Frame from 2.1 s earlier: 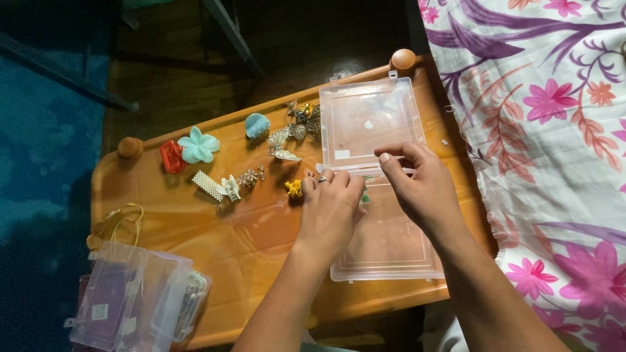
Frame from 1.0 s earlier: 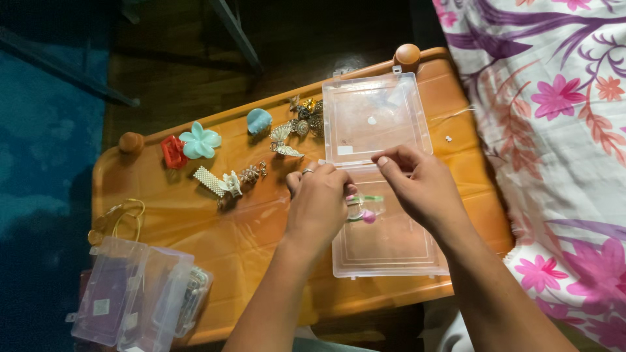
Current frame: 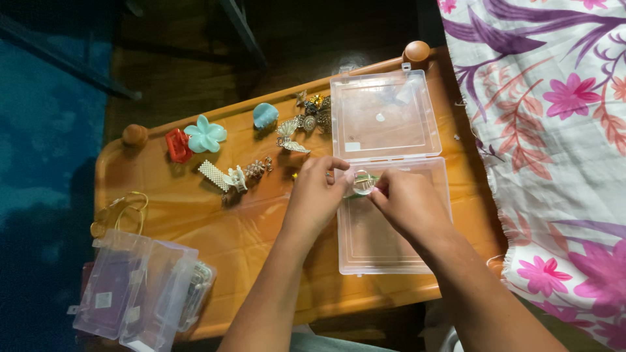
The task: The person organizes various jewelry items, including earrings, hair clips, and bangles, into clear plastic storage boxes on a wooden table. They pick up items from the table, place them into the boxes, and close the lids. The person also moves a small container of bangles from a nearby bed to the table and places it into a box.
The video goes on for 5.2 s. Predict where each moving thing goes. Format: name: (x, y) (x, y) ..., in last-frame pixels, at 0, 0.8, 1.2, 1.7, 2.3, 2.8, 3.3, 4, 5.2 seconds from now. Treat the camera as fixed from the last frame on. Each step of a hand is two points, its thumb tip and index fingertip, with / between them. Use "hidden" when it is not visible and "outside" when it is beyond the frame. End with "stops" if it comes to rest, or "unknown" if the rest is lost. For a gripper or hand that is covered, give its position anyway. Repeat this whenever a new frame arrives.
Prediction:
pink tulip hair clip: (363, 183) (365, 183) (393, 179) stops
silver butterfly hair clip: (291, 136) (295, 135) (287, 129) (398, 153) (414, 177) (415, 169) (415, 166) hidden (457, 166)
white claw clip: (237, 178) (237, 178) (237, 178) (237, 178) (237, 178) (237, 178) (237, 178) (242, 166) hidden
left hand: (351, 175)/(343, 168) (299, 157)/(296, 146) (285, 140)/(279, 132) (383, 161)/(378, 143) (405, 185)/(406, 178) (418, 186)/(412, 176) (432, 213)/(420, 191) (254, 165)/(236, 154) (373, 222)/(376, 219)
right hand: (374, 192)/(382, 193) (374, 195)/(396, 176) (386, 174)/(403, 163) (441, 137)/(433, 144) (441, 166)/(444, 152) (439, 164)/(437, 156) (433, 165)/(434, 150) (420, 159)/(413, 148) (442, 143)/(437, 130)

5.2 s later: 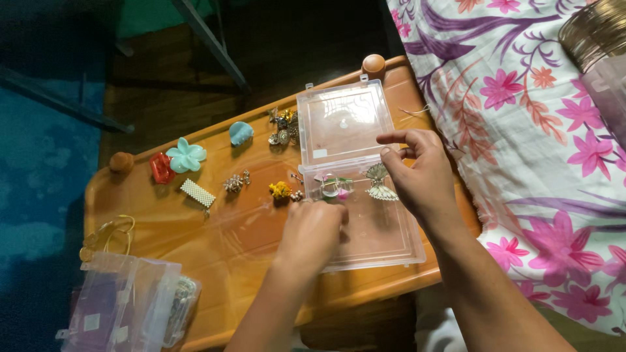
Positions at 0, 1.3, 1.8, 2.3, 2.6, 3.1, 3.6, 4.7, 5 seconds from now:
clear hinged plastic box: (356, 172) (356, 172) (371, 172) (380, 160) (385, 162) (384, 162) (381, 160) (405, 150) (405, 150)
silver butterfly hair clip: (379, 183) (379, 183) (379, 183) (379, 183) (379, 183) (379, 183) (408, 178) hidden hidden
bronze floral hair clip: (233, 183) (357, 176) (424, 141) (393, 192) (385, 191) (375, 189) stops
bunch of small gold and dark metal clips: (284, 127) (284, 127) (284, 127) (284, 127) (284, 127) (284, 127) (284, 127) (284, 127) (305, 103)
left hand: (337, 227)/(341, 225) (339, 170)/(341, 166) (321, 184)/(308, 165) (343, 180)/(326, 163) (346, 185)/(331, 166) (381, 240)/(334, 176) (363, 217)/(337, 169) (312, 131)/(267, 90) (318, 128)/(297, 96)
right hand: (386, 151)/(382, 140) (360, 181)/(358, 169) (417, 146)/(429, 133) (392, 202)/(393, 189) (387, 215)/(387, 200) (389, 215)/(384, 202) (418, 177)/(422, 173) (414, 147)/(416, 135) (410, 147)/(409, 139)

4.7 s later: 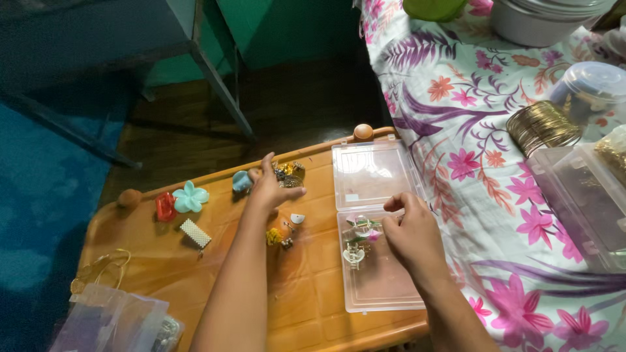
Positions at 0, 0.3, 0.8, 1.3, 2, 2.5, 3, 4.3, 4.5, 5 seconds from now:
bunch of small gold and dark metal clips: (289, 174) (298, 170) (299, 177) (277, 176) (288, 176) (387, 255) hidden (371, 298) stops
rectangular pearl hair clip: (196, 233) (196, 233) (196, 233) (196, 233) (196, 233) (196, 233) (196, 233) (211, 238) (218, 231) (286, 253)
left hand: (304, 193)/(268, 155) (310, 190)/(294, 161) (305, 183)/(298, 173) (287, 173)/(276, 170) (297, 172)/(284, 170) (402, 267)/(386, 250) (389, 286)/(383, 273) (215, 236)/(191, 236) (224, 235)/(197, 227) (272, 232)/(273, 222)
right hand: (390, 218)/(393, 208) (387, 218)/(386, 211) (385, 220)/(382, 212) (387, 219)/(381, 210) (385, 220)/(378, 210) (401, 213)/(397, 201) (400, 216)/(394, 203) (300, 257)/(297, 250) (296, 257)/(294, 252) (289, 241)/(289, 235)

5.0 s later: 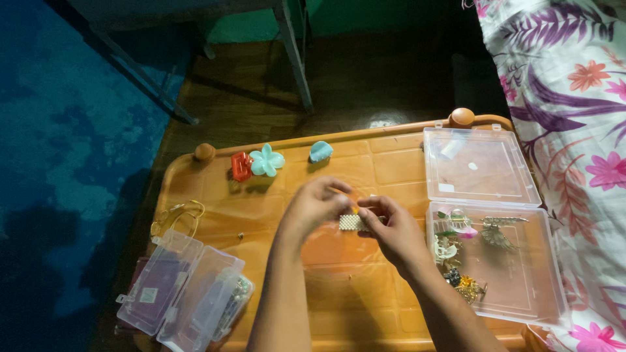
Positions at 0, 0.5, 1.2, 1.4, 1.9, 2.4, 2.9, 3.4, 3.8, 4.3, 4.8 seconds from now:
rectangular pearl hair clip: (353, 222) (356, 220) (364, 215) (367, 214) (372, 209) (408, 195) (508, 208) (532, 220) (528, 221) (532, 231) (495, 245)
red claw clip: (241, 166) (237, 159) (317, 172) (322, 175) (336, 175) (353, 176) (405, 202) (468, 232) (529, 261) (522, 271) (506, 274)
mint flower hair clip: (266, 160) (265, 161) (325, 146) (334, 149) (344, 156) (352, 150) (533, 276) (540, 284) (537, 309) stops
blue round hair clip: (320, 152) (320, 152) hidden hidden hidden hidden (488, 229) (503, 232) (496, 228) stops
left hand: (342, 199)/(342, 189) (281, 175)/(254, 147) (332, 154)/(323, 142) (342, 157)/(332, 147) (350, 171)/(327, 148) (352, 161)/(338, 143) (502, 286)/(486, 237) (495, 283)/(494, 239) (490, 261)/(504, 240) (470, 240)/(468, 235) (452, 230)/(453, 230)
right hand: (362, 210)/(359, 205) (364, 211)/(359, 205) (375, 207)/(368, 202) (377, 206)/(370, 201) (381, 201)/(375, 195) (420, 190)/(413, 183) (523, 206)/(517, 194) (544, 216)/(542, 204) (543, 224)/(537, 204) (526, 235)/(533, 213) (506, 245)/(505, 232)

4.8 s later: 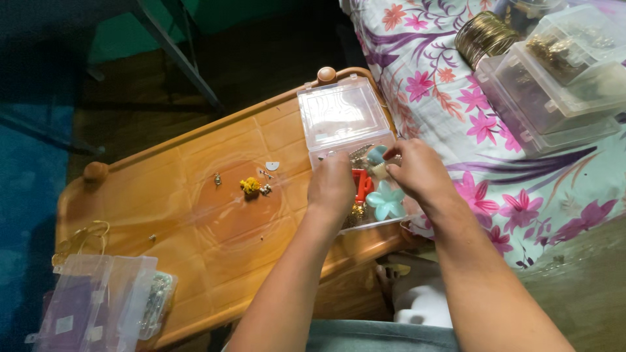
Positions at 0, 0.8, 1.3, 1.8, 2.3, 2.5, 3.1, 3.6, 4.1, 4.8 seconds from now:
left hand: (344, 169)/(347, 169) (366, 204)/(359, 194) (362, 189)/(368, 182) (376, 176)/(378, 171) (372, 174)/(370, 155) (373, 173)/(372, 158) (319, 150)/(309, 147) (290, 156)/(292, 141) (251, 193)/(249, 188) (264, 177)/(262, 172)
right hand: (391, 168)/(389, 157) (408, 169)/(389, 163) (399, 175)/(389, 167) (397, 181)/(386, 174) (403, 188)/(393, 174) (403, 185)/(391, 169) (399, 165)/(385, 155) (379, 159)/(373, 144) (334, 170)/(329, 160) (332, 173)/(327, 164)

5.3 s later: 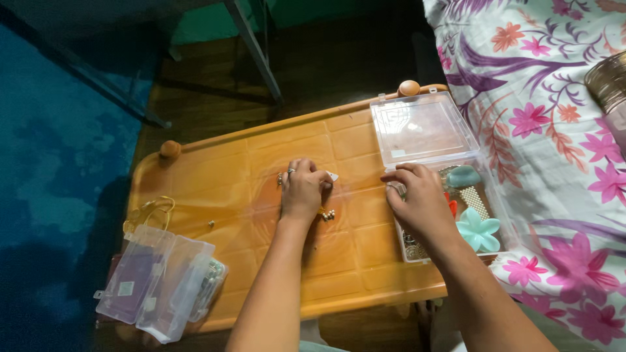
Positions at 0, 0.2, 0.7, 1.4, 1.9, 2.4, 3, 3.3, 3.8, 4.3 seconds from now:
yellow flower hair clip: (312, 215) (312, 215) (312, 215) (312, 215) (312, 215) (312, 215) (312, 215) (312, 215) (373, 221) (437, 228)
small metal hair clip: (280, 180) (280, 180) (280, 180) (280, 180) (266, 185) (256, 188) hidden hidden hidden (391, 225)
tiny metal bead clip: (211, 224) (211, 224) (211, 224) (211, 224) (211, 224) (211, 224) (201, 240) hidden hidden hidden
left hand: (326, 187)/(329, 183) (325, 184)/(329, 183) (321, 188)/(326, 185) (411, 249)/(412, 251) (284, 181)/(290, 162) (260, 186)/(258, 182) (230, 204)/(230, 207) (232, 208)/(234, 209) (258, 208)/(264, 209) (383, 192)/(383, 183)
right hand: (390, 189)/(386, 180) (389, 188)/(385, 178) (395, 184)/(392, 174) (424, 185)/(419, 174) (412, 185)/(406, 175) (404, 184)/(398, 176) (392, 189)/(387, 181) (331, 239)/(323, 220) (337, 240)/(323, 221) (413, 208)/(408, 188)

